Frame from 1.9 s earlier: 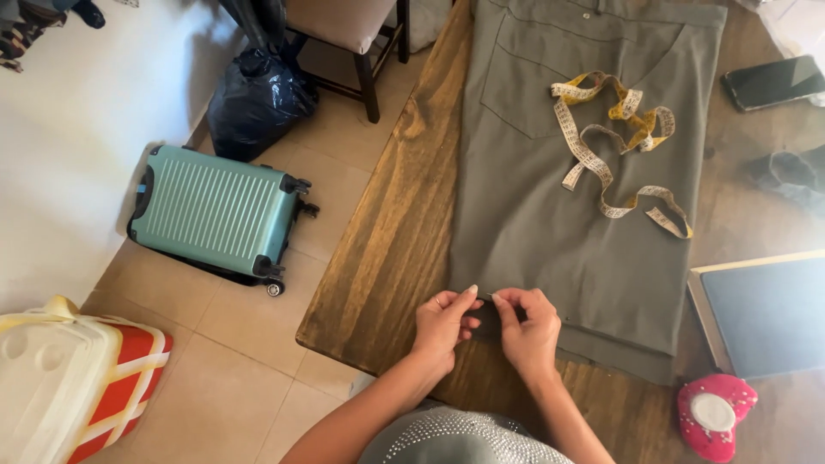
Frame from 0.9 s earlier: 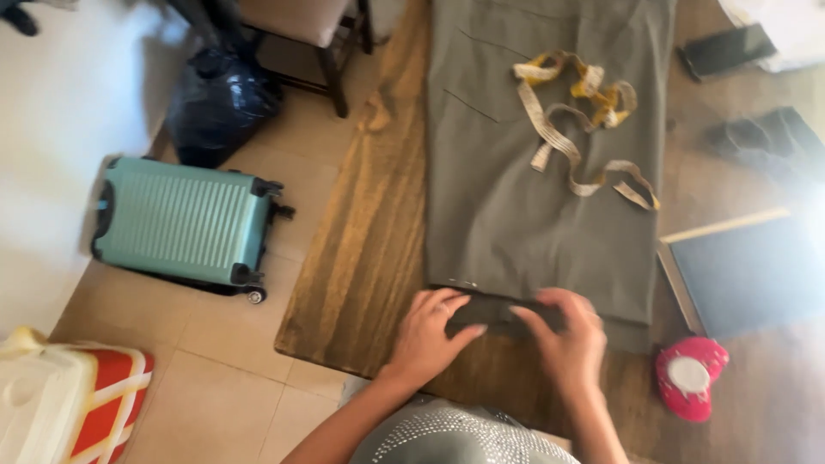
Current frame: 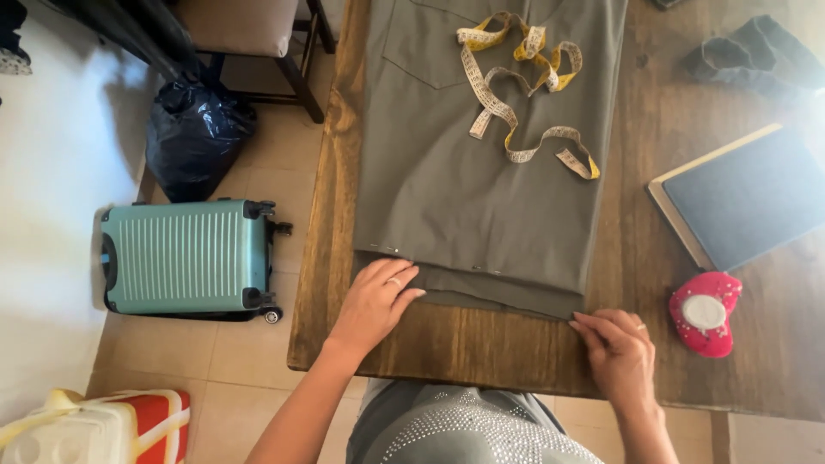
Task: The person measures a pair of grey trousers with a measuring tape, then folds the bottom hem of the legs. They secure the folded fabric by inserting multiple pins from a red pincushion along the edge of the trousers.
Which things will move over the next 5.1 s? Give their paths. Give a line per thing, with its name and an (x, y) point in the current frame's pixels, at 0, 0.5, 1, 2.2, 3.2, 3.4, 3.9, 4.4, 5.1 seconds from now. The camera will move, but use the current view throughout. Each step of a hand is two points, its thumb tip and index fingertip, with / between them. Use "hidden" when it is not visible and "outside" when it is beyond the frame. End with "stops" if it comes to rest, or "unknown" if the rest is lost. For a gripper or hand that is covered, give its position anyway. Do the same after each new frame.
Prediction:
grey trousers: (487, 148) (479, 144) (482, 145) (488, 135) (491, 132) (490, 134) (494, 118) (488, 125) (494, 133)
left hand: (424, 296)/(418, 270) (433, 284)/(424, 260) (439, 269)/(431, 265) (437, 248)/(432, 238) (377, 243)/(363, 237) (376, 241)/(361, 236) (375, 236)/(369, 223) (372, 251)/(358, 235) (440, 269)/(437, 261)
right hand: (575, 323)/(577, 318) (485, 294)/(499, 274) (495, 275)/(504, 274) (555, 273)/(558, 269) (604, 297)/(603, 280) (595, 298)/(599, 283) (600, 274)/(614, 276) (597, 282)/(600, 281) (522, 283)/(525, 279)

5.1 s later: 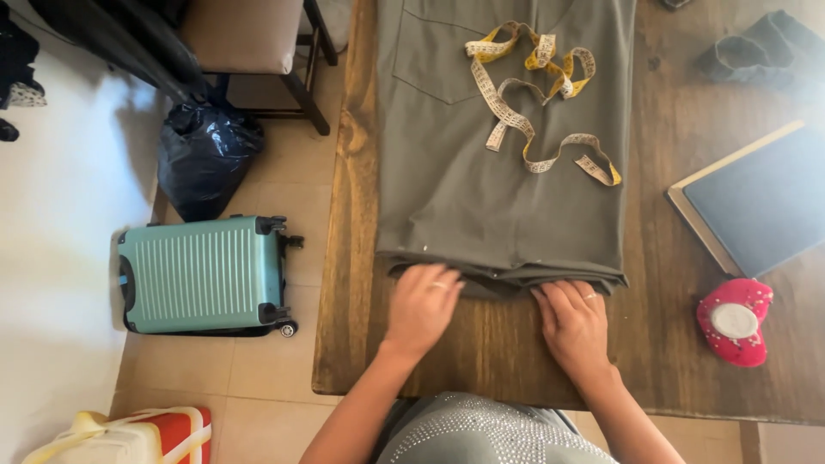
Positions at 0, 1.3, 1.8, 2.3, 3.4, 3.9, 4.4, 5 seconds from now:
grey trousers: (505, 144) (502, 131) (527, 113) (516, 107) (514, 107) (515, 108) (511, 137) (504, 151)
left hand: (457, 282)/(454, 275) (506, 313)/(519, 293) (562, 286)/(538, 261) (552, 273)/(551, 264) (597, 266)/(589, 251) (578, 291)/(568, 290) (464, 287)/(461, 289) (462, 281)/(462, 285)
right hand: (541, 292)/(544, 288) (594, 287)/(624, 283) (601, 289)/(620, 274) (601, 296)/(615, 278) (611, 285)/(627, 282) (618, 292)/(631, 285) (612, 306)/(623, 297) (601, 308)/(602, 301)

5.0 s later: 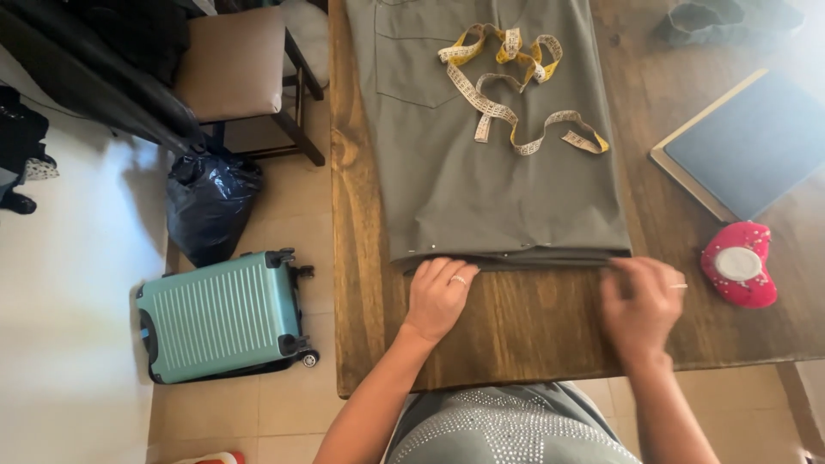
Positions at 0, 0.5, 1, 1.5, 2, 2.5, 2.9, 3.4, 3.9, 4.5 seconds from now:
left hand: (470, 264)/(470, 267) (417, 268)/(415, 261) (396, 280)/(404, 275) (494, 270)/(502, 247) (496, 267)/(506, 252) (519, 266)/(526, 251) (513, 264)/(523, 251) (485, 271)/(483, 273) (462, 263)/(455, 266) (424, 263)/(421, 269)
right hand: (609, 270)/(609, 262) (546, 263)/(539, 270) (609, 264)/(591, 268) (606, 273)/(609, 259) (632, 261)/(634, 254) (630, 254)/(632, 240) (633, 266)/(634, 259) (572, 272)/(566, 268) (584, 262)/(582, 262) (613, 259)/(613, 261)

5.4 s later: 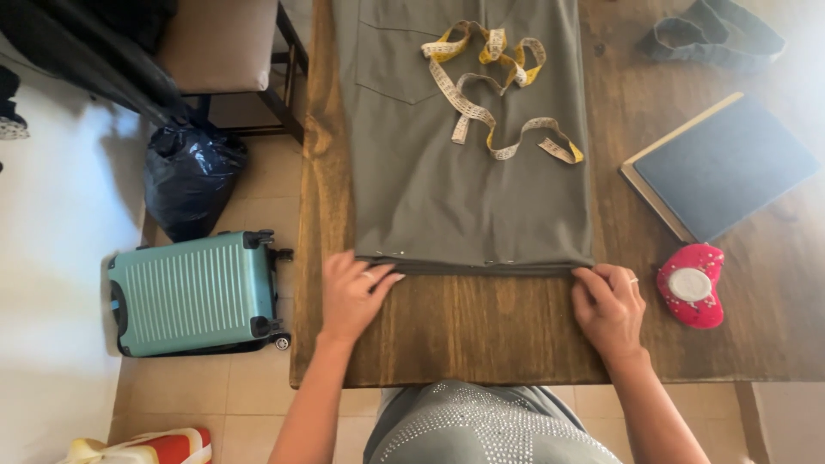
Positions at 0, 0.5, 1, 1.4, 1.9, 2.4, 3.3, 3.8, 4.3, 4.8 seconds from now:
sewing pin: hidden hidden hidden hidden (691, 303) (704, 293) (487, 265) (488, 263) (488, 263) (482, 261)
left hand: (394, 274)/(389, 270) (437, 270)/(435, 267) (453, 272)/(449, 262) (458, 274)/(461, 270) (458, 262)/(459, 266) (447, 264)/(454, 261) (457, 272)/(448, 270) (465, 276)/(454, 274) (473, 263)/(465, 261) (470, 261)/(468, 268)
right hand: (582, 276)/(580, 276) (562, 268)/(568, 265) (581, 268)/(577, 269) (599, 274)/(589, 271) (691, 308)/(713, 305) (713, 294)/(728, 304) (496, 265)/(508, 266) (497, 258)/(507, 263) (495, 258)/(504, 261) (490, 263)/(501, 265)

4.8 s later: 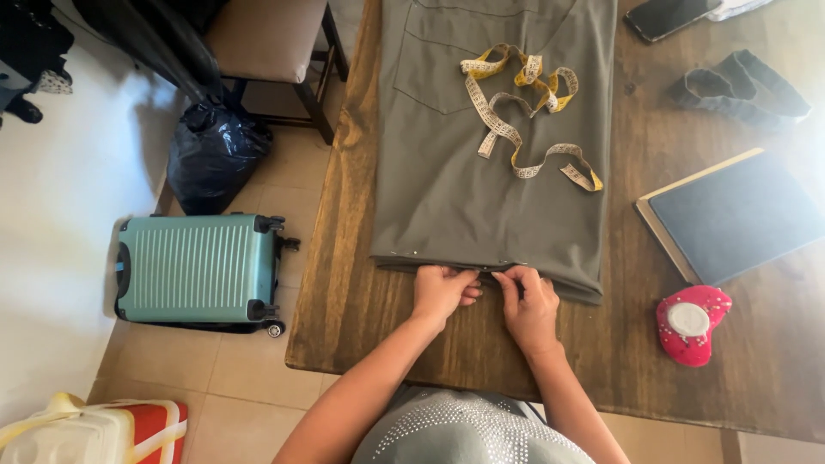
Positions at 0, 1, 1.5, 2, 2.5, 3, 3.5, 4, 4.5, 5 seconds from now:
sewing pin: hidden hidden hidden (681, 340) (485, 308) (512, 294) (581, 301) (594, 292) (607, 283) (621, 273)
left hand: (477, 271)/(474, 277) (474, 272)/(468, 271) (476, 289)/(478, 273) (460, 284)/(466, 275) (459, 301)/(457, 288) (462, 269)/(444, 266) (383, 261)/(368, 250) (481, 283)/(500, 266) (487, 283)/(504, 273) (485, 279)/(507, 269)
right hand: (496, 276)/(507, 279) (490, 274)/(498, 276) (667, 330)/(689, 328) (687, 341)/(708, 341) (505, 313)/(508, 310) (524, 293)/(533, 297) (589, 308)/(597, 311) (618, 296)/(624, 303) (641, 306)/(631, 304) (600, 292)/(602, 278)

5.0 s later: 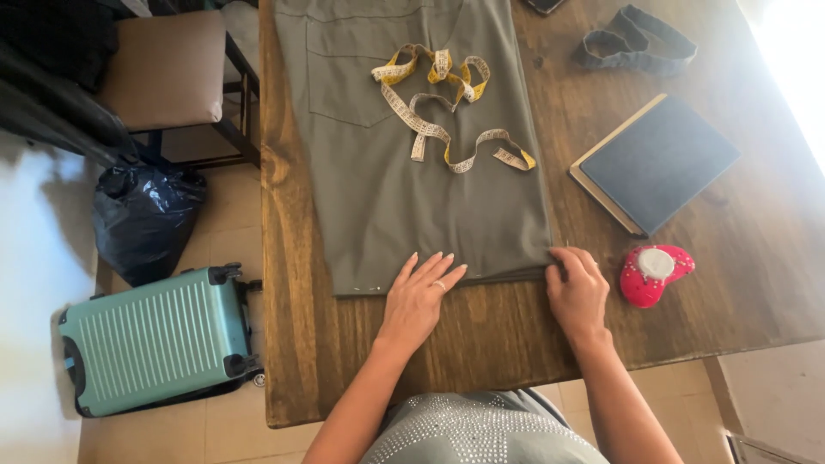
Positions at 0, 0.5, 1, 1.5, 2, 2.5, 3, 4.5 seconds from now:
grey trousers: (419, 147) (424, 162) (424, 162) (424, 162) (424, 162) (424, 162) (433, 166) (429, 156)
sewing pin: (567, 245) hidden hidden hidden hidden hidden hidden (456, 279)
left hand: (444, 283)/(463, 269) (421, 295)/(426, 271) (385, 298)/(394, 272) (434, 299)/(433, 269) (429, 283)/(435, 270) (441, 322)/(435, 304) (443, 287)/(436, 282) (444, 274)/(454, 284)
right hand: (553, 266)/(552, 253) (567, 283)/(552, 267) (491, 289)/(484, 271) (503, 278)/(495, 274) (499, 284)/(493, 277) (486, 304)/(479, 299) (474, 298)/(474, 294) (462, 279)/(466, 274)

